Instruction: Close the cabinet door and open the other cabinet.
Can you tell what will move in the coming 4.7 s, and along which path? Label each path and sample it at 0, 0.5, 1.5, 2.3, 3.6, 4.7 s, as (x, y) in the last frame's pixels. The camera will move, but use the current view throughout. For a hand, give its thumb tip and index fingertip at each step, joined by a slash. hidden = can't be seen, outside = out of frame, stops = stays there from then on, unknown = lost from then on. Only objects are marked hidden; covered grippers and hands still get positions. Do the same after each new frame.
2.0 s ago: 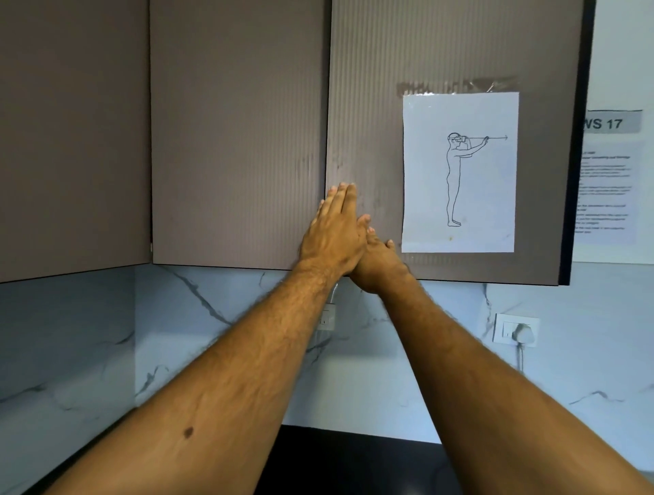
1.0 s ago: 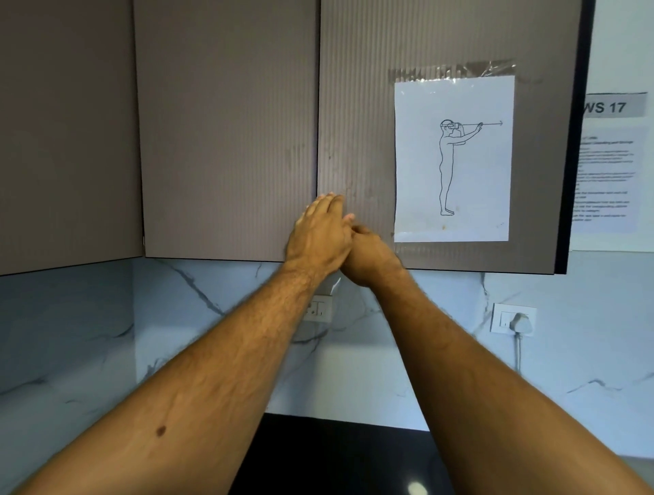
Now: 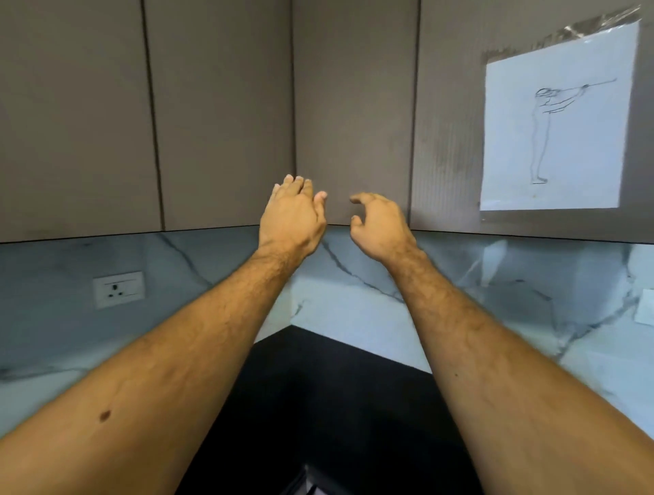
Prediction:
plain brown cabinet door with white inside: (77, 117) (77, 117) (77, 117) outside outside (208, 81)
left hand: (316, 194)/(304, 183) (95, 161)/(90, 159) outside outside outside/(44, 8) (254, 216)/(253, 177)
right hand: (356, 217)/(354, 196) (175, 208)/(170, 180) outside outside (181, 284)/(168, 149) (368, 287)/(363, 218)

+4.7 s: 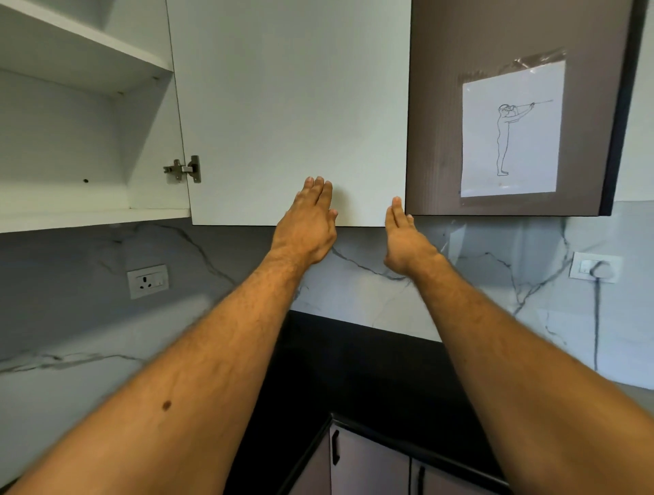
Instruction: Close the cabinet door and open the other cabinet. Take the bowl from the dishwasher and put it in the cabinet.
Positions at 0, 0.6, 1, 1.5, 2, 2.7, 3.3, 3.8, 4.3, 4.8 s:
plain brown cabinet door with white inside: (293, 112) (281, 128) (281, 171) stops
left hand: (329, 206)/(323, 179) (342, 223)/(338, 190) (406, 272)/(408, 233) (631, 458)/(610, 399) outside outside outside outside outside outside
right hand: (400, 254)/(393, 205) (400, 253)/(401, 199) (463, 299)/(469, 245) outside outside outside outside outside outside outside

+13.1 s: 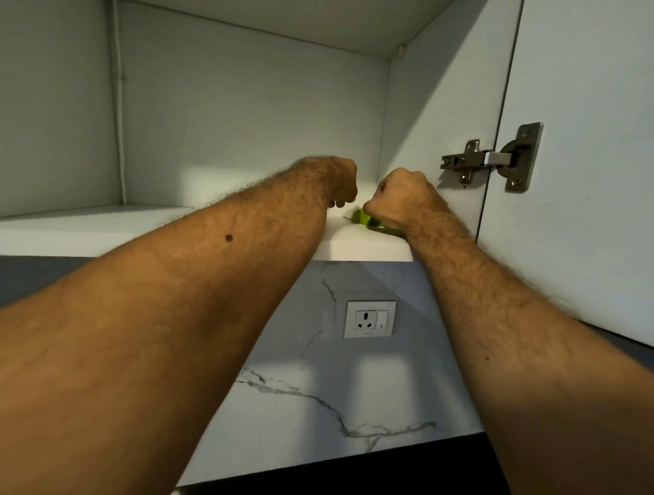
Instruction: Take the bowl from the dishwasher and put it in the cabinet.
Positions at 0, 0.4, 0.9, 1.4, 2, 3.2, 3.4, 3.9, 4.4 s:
left hand: (347, 199)/(342, 200) (332, 207)/(330, 205) (353, 211)/(341, 200) (428, 242)/(399, 234) unknown
right hand: (368, 207)/(381, 206) (361, 219)/(381, 219) (375, 209)/(390, 226) (507, 236)/(531, 243) unknown

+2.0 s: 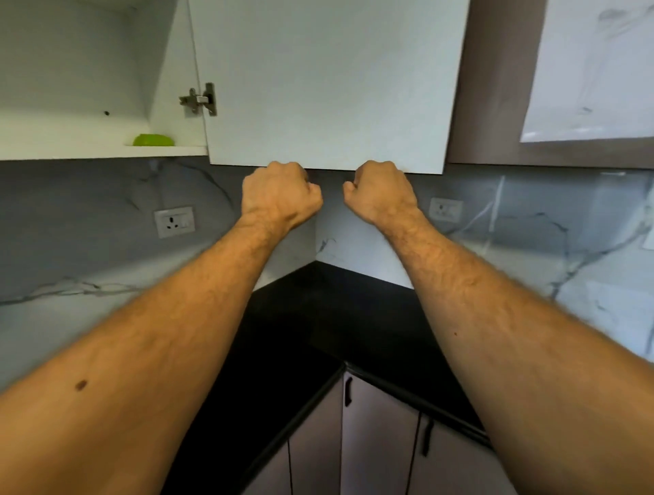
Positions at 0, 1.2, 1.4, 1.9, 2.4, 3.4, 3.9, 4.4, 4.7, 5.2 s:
left hand: (308, 185)/(301, 191) outside outside outside unknown
right hand: (348, 182)/(359, 192) outside outside unknown

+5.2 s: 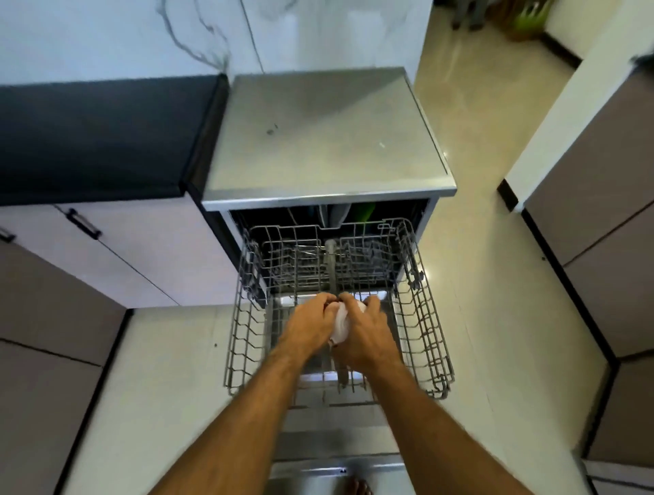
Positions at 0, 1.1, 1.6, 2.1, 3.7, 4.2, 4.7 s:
white bowl with red floral pattern: (343, 320) outside outside hidden hidden hidden hidden
left hand: (336, 301)/(336, 297) outside outside unknown
right hand: (326, 347)/(340, 293) outside outside unknown

